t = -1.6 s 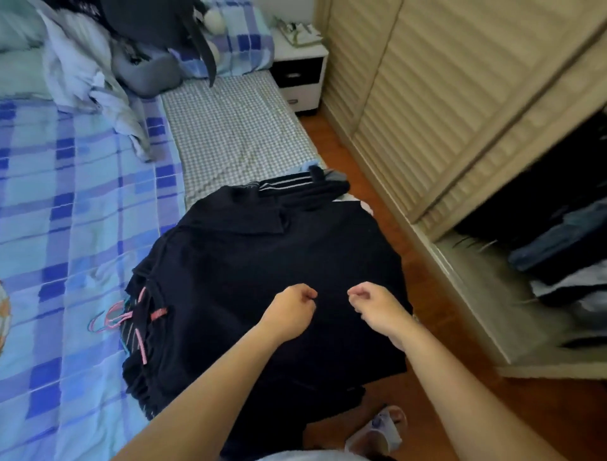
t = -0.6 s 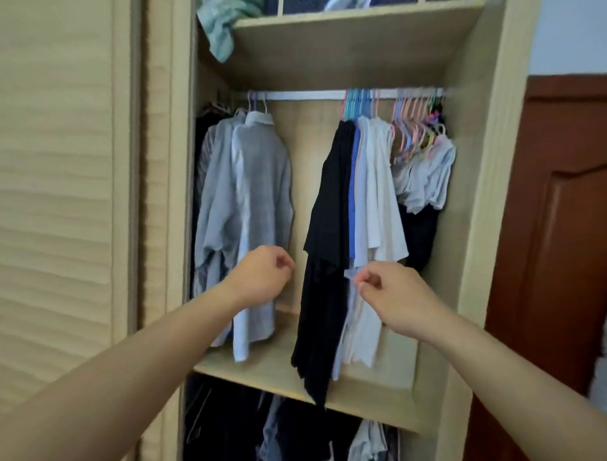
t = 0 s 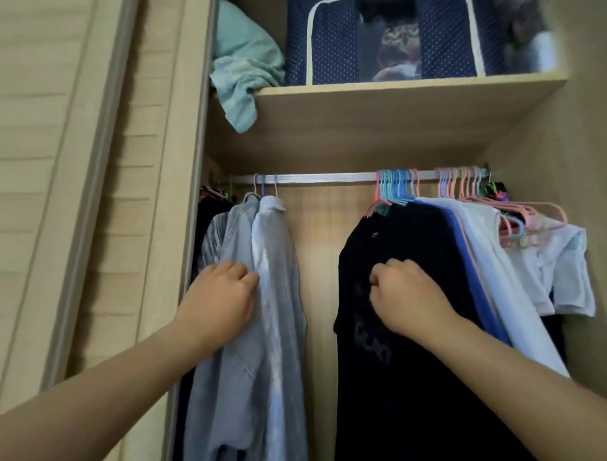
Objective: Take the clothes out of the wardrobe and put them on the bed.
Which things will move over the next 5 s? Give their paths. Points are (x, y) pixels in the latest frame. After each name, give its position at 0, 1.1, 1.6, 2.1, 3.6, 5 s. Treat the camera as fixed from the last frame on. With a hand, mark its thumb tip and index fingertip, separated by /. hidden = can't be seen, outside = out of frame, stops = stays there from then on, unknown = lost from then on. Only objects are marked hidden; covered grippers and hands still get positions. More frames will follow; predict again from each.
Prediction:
black T-shirt on pink hanger: (403, 361) (352, 321) (234, 376) (235, 375) outside hidden
black T-shirt with small label on blue hanger: hidden (414, 230) (414, 230) (409, 329) hidden hidden
left hand: (247, 294)/(241, 296) (241, 273)/(247, 266) (221, 287)/(224, 283) (220, 291)/(213, 278) outside unknown
right hand: (373, 285)/(373, 289) (320, 203)/(320, 202) (300, 293)/(313, 322) (420, 223)/(427, 216) unknown

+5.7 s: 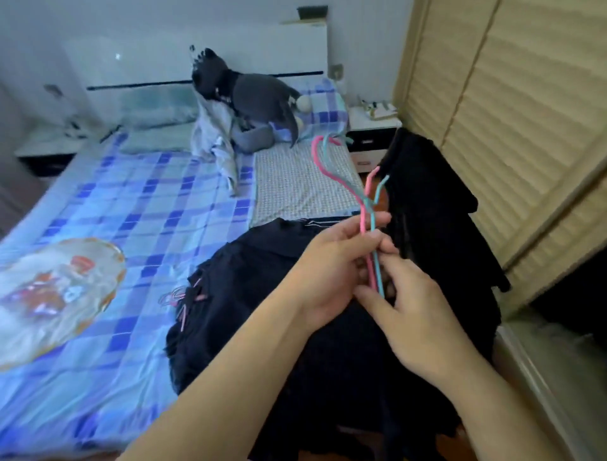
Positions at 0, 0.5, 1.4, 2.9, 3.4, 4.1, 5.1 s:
black T-shirt with small label on blue hanger: (446, 247) (270, 286) (473, 247) stops
left hand: (378, 244)/(389, 228) (192, 342)/(199, 332) outside outside outside outside outside
right hand: (357, 284)/(354, 258) (264, 338)/(271, 327) outside unknown

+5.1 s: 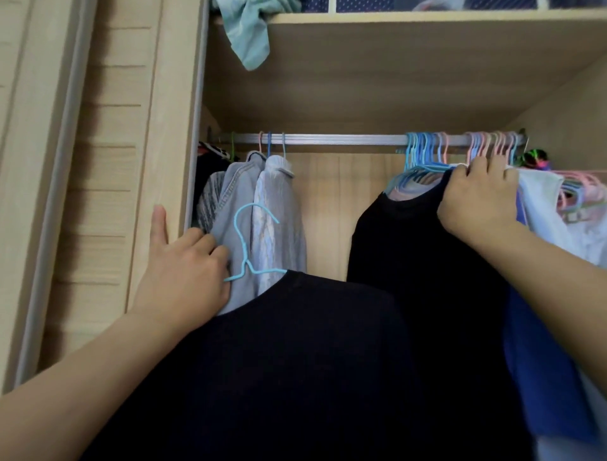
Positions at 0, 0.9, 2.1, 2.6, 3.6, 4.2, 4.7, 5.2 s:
black T-shirt on light blue hanger: (270, 380) (258, 370) outside hidden hidden hidden hidden hidden
black T-shirt with teal tag on blue hanger: (436, 314) (355, 255) hidden hidden hidden hidden hidden hidden
left hand: (214, 268)/(204, 269) (212, 264)/(204, 266) outside unknown
right hand: (459, 194)/(476, 181) (348, 188)/(350, 190) unknown

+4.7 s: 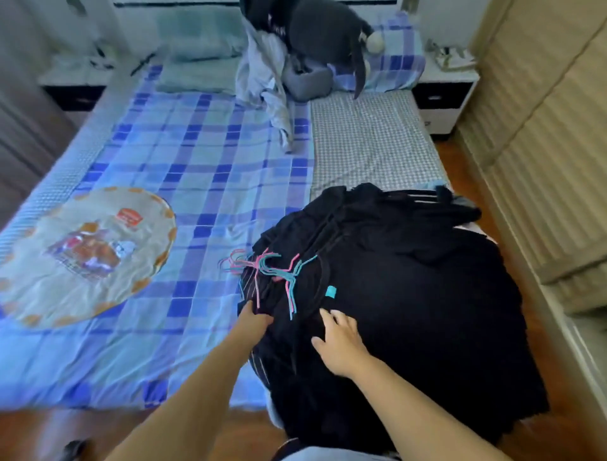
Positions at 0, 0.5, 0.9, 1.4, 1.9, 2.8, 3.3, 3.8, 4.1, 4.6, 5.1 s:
black T-shirt with teal tag on blue hanger: (413, 318) (498, 269) stops
left hand: (276, 326)/(271, 316) (377, 317)/(383, 314) outside unknown
right hand: (314, 335)/(324, 306) (432, 322)/(436, 307) outside unknown

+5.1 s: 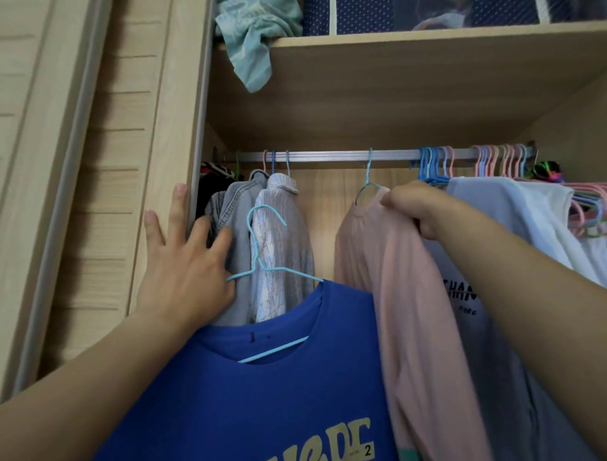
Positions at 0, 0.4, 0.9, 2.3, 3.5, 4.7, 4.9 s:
royal blue printed T-shirt on hanger: (266, 404) (254, 397) (254, 435) hidden hidden hidden hidden
pink printed T-shirt on hanger: (408, 323) (380, 326) (446, 411) hidden hidden hidden hidden
right hand: (387, 202)/(385, 203) (361, 196)/(364, 197) (392, 273)/(380, 265) unknown

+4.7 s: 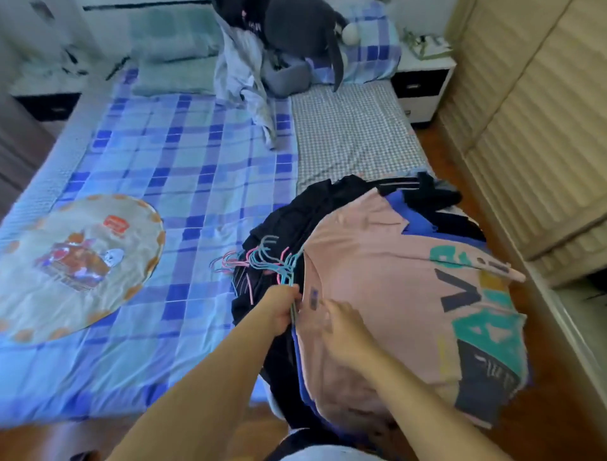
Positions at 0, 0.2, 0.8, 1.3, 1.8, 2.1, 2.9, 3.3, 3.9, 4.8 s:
pink printed T-shirt on hanger: (403, 314) (385, 302) (403, 289) (403, 289) hidden hidden hidden hidden hidden hidden
left hand: (297, 291)/(299, 291) (293, 276)/(291, 280) (336, 315)/(345, 309) outside unknown
right hand: (321, 329)/(322, 300) (355, 341)/(355, 324) (427, 345)/(422, 339) outside unknown

